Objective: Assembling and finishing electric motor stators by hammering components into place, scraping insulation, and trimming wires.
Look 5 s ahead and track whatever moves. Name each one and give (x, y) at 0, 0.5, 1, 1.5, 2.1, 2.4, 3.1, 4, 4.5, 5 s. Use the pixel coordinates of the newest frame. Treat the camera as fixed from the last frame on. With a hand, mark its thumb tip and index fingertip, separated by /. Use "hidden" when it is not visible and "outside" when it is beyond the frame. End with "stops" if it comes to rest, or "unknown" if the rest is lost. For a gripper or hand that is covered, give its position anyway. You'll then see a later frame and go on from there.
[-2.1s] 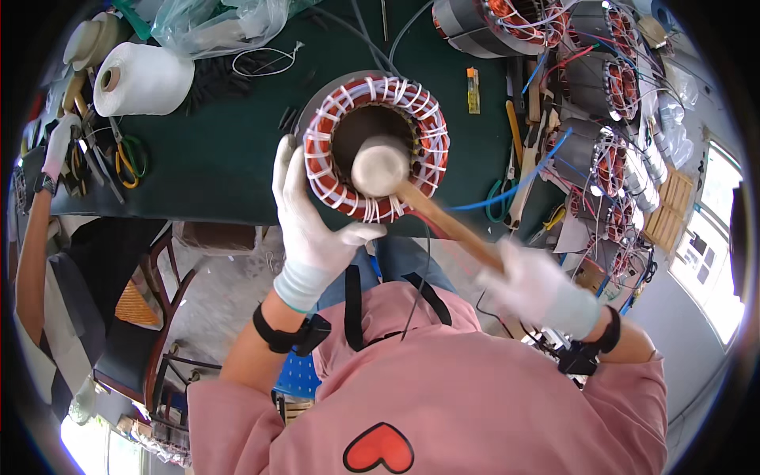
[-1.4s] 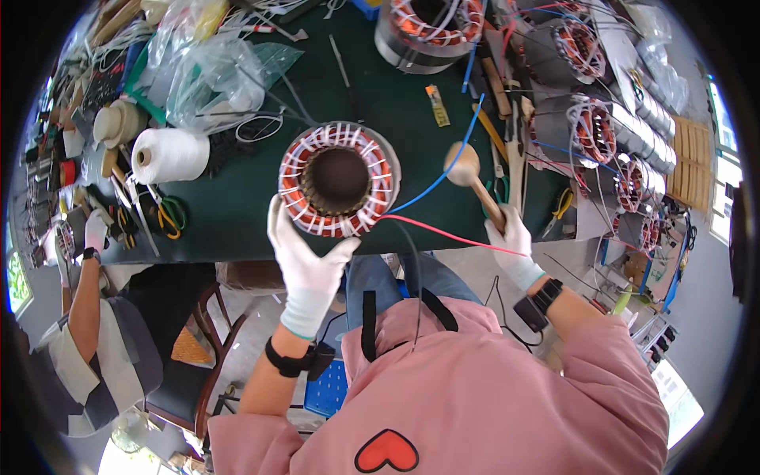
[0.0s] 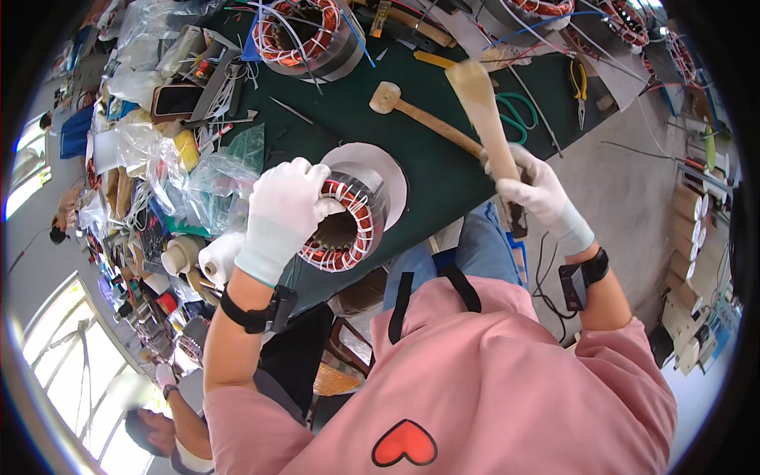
copper-wound motor stator with lead wires: (338, 218) (338, 223) (336, 224) (340, 226) (339, 231) (342, 233) (338, 234) (344, 237) (345, 237) (354, 236)
pale stick with black patches: (494, 140) (468, 161) (473, 123) (360, 170) (375, 181) (366, 183) (351, 170) (333, 181) (492, 152) (372, 186)
left hand: (330, 209)/(323, 177) (350, 210)/(290, 151) (352, 212)/(263, 154) (361, 209)/(272, 146) (346, 211)/(262, 164) (342, 212)/(256, 170) (338, 213)/(244, 184) (338, 211)/(244, 190) (325, 218)/(255, 193) (344, 210)/(265, 174)
right hand: (495, 183)/(490, 163) (449, 213)/(443, 190) (470, 158)/(475, 127) (443, 170)/(424, 140) (422, 221)/(413, 181) (439, 208)/(430, 165) (432, 168)/(411, 126) (403, 183)/(366, 152) (462, 131)/(468, 108) (423, 244)/(401, 192)

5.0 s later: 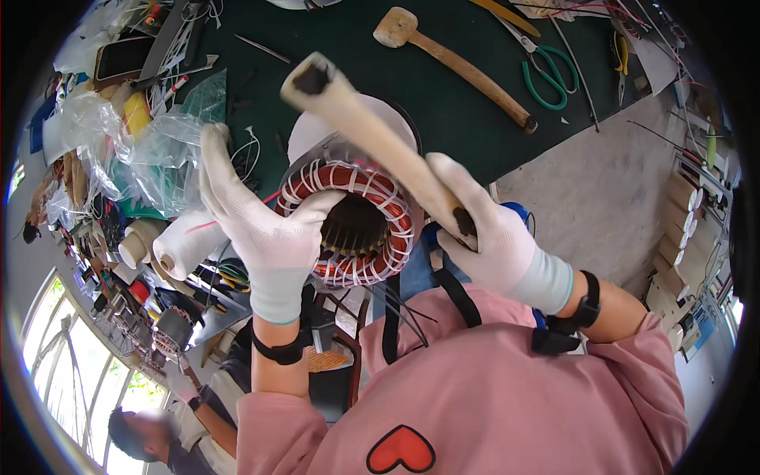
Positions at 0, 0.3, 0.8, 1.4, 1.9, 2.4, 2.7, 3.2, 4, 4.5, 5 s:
copper-wound motor stator with lead wires: (349, 216) (356, 213) (365, 206) (369, 202) (353, 192) (364, 188) (366, 188) (366, 177) (356, 173) (348, 165) (349, 167)
pale stick with black patches: (382, 145) (372, 139) (525, 6) (527, 3) (576, 66) (396, 121) (356, 150) outside (441, 4) (583, 80) (547, 144)
left hand: (336, 181)/(212, 134) (344, 183)/(200, 170) (355, 177)/(172, 191) (325, 175)/(193, 185) (501, 230)/(513, 131) (375, 223)/(391, 210) (380, 231)/(394, 200) (390, 219)/(398, 190) (362, 212)/(369, 179) (372, 216)/(322, 177) (397, 316)/(407, 286)
right hand: (450, 230)/(432, 156) (480, 190)/(438, 137) (509, 22)/outside (510, 24)/outside (567, 100)/(585, 39) (498, 166)/(453, 98) (498, 149)/(451, 112) (472, 28)/outside (494, 40)/outside (560, 86)/(578, 32) (528, 192)/(553, 131)

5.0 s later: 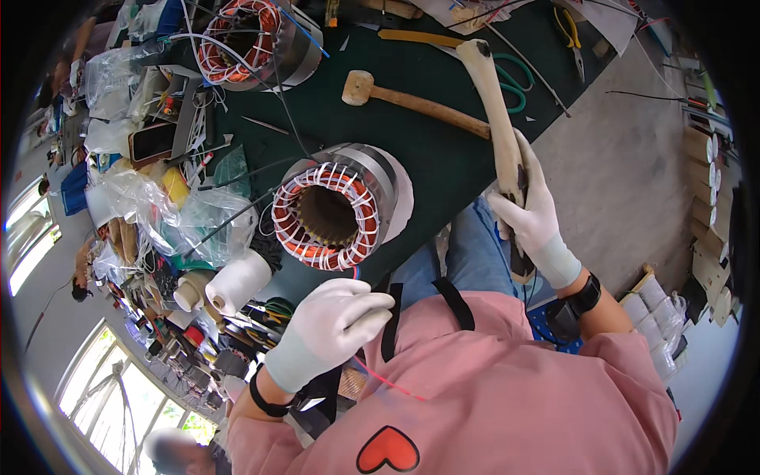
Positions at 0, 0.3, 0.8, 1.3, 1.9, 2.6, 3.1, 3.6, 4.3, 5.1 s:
copper-wound motor stator with lead wires: (334, 211) (338, 210) (333, 214) (337, 216) (336, 217) (335, 220) (331, 219) (325, 223) (324, 230) (324, 209)
pale stick with black patches: (503, 148) (395, 158) (531, 101) (354, 164) (546, 127) (377, 184) (489, 117) (351, 174) (358, 184) outside
left hand: (388, 319)/(393, 294) (324, 196)/(321, 147) (314, 191)/(279, 187) (318, 194)/(285, 188) (314, 194)/(287, 186) (313, 212)/(323, 185) (328, 191)/(273, 174) (298, 194)/(257, 193) (284, 225)/(262, 225) (482, 249)/(480, 234)
right hand: (495, 197)/(510, 134) (433, 221)/(430, 152) (495, 123)/(500, 72) (436, 194)/(402, 134) (514, 56)/(553, 18) (411, 254)/(415, 185) (469, 143)/(461, 93) (419, 195)/(406, 135) (420, 238)/(402, 174) (464, 11)/outside

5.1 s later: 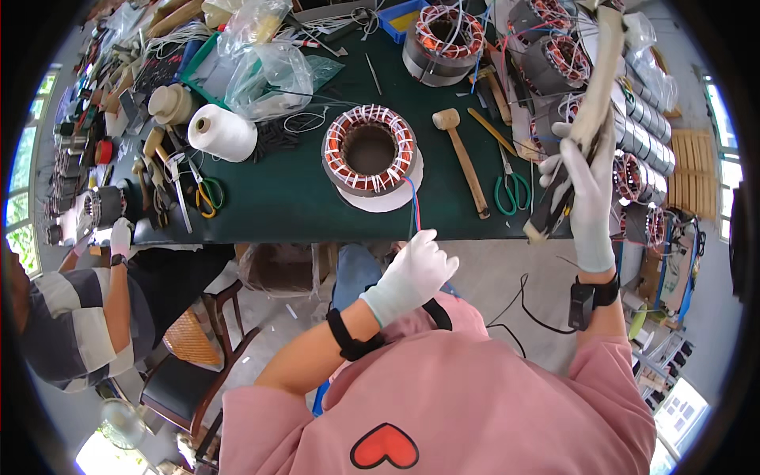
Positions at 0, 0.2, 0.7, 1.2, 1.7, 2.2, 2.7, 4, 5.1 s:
copper-wound motor stator with lead wires: (369, 152) (376, 151) (376, 152) (380, 153) (384, 157) (383, 153) (382, 156) (385, 156) (379, 173)
pale stick with black patches: (582, 133) (532, 182) (436, 168) (390, 141) (397, 102) (420, 85) (376, 149) (514, 159) (514, 159)
steel vernier caliper: (178, 188) (178, 188) (178, 188) (178, 188) (178, 188) (178, 188) (178, 188) (178, 188) (194, 184)
left hand: (442, 264)/(449, 253) (431, 284)/(438, 273) (392, 249)/(399, 230) (386, 259)/(394, 241) (391, 262)/(398, 249) (387, 262)/(400, 250) (380, 260)/(392, 247) (409, 199)/(404, 173) (209, 218)/(197, 220)
right hand: (569, 140)/(588, 113) (564, 173)/(525, 146) (468, 217)/(463, 182) (417, 152)/(384, 134) (446, 113)/(420, 77) (442, 128)/(417, 88) (439, 182)/(403, 147) (485, 219)/(485, 181) (467, 247)/(462, 231)

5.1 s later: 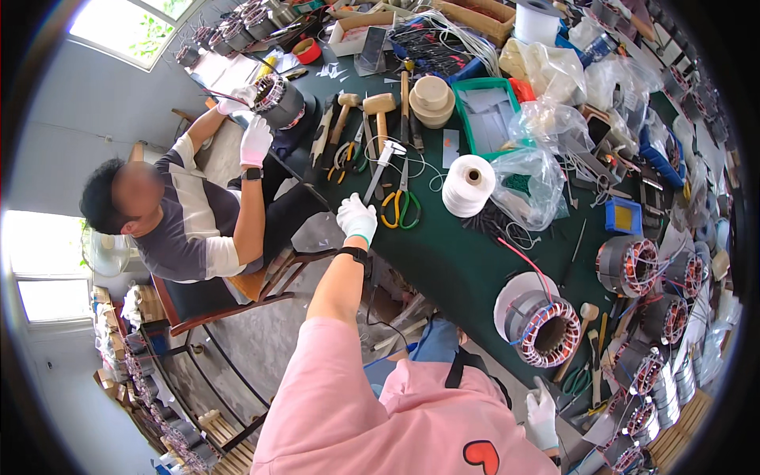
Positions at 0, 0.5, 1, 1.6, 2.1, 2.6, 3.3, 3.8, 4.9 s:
copper-wound motor stator with lead wires: (544, 330) (544, 330) (544, 330) (544, 330) (544, 330) (544, 330) (545, 318) (543, 302) (556, 321)
steel vernier caliper: (380, 170) (347, 167) (351, 213) (488, 240) (615, 416) (572, 351) (596, 362) (639, 325) (565, 315)
left hand: (369, 208)/(355, 198) (328, 195)/(325, 198) (328, 239)/(321, 240) (459, 344)/(457, 349) (540, 400)/(570, 385) (532, 329)/(537, 319) (530, 361)/(539, 344) (574, 337)/(585, 326) (518, 309)/(520, 303)
right hand: (530, 396)/(534, 382) (522, 383)/(522, 368) (532, 395)/(530, 381) (554, 418)/(551, 402) (603, 413)/(605, 401) (595, 376)/(600, 371) (590, 408)/(588, 403) (627, 346)/(622, 338) (602, 326)/(606, 319)

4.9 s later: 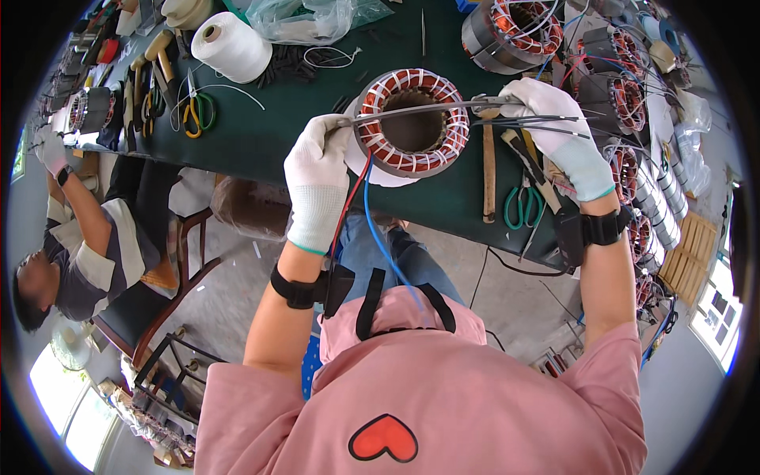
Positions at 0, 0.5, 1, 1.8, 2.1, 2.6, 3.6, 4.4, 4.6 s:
steel vernier caliper: (422, 108) (425, 113) (420, 102) (415, 97) (410, 96) (417, 92) (437, 114) stops
left hand: (341, 131)/(343, 123) (340, 134)/(339, 126) (324, 135)/(318, 128) (309, 135)/(302, 128) (303, 137)/(294, 129) (300, 124)/(293, 116) (343, 88)/(347, 78) (338, 83)/(328, 70) (337, 83)/(327, 70)
right hand: (503, 109)/(506, 99) (505, 113)/(501, 103) (489, 98)/(494, 86) (483, 96)/(492, 91) (483, 96)/(492, 91) (496, 87)/(502, 76) (511, 164)/(516, 152) (491, 152)/(497, 149) (492, 153)/(498, 147)

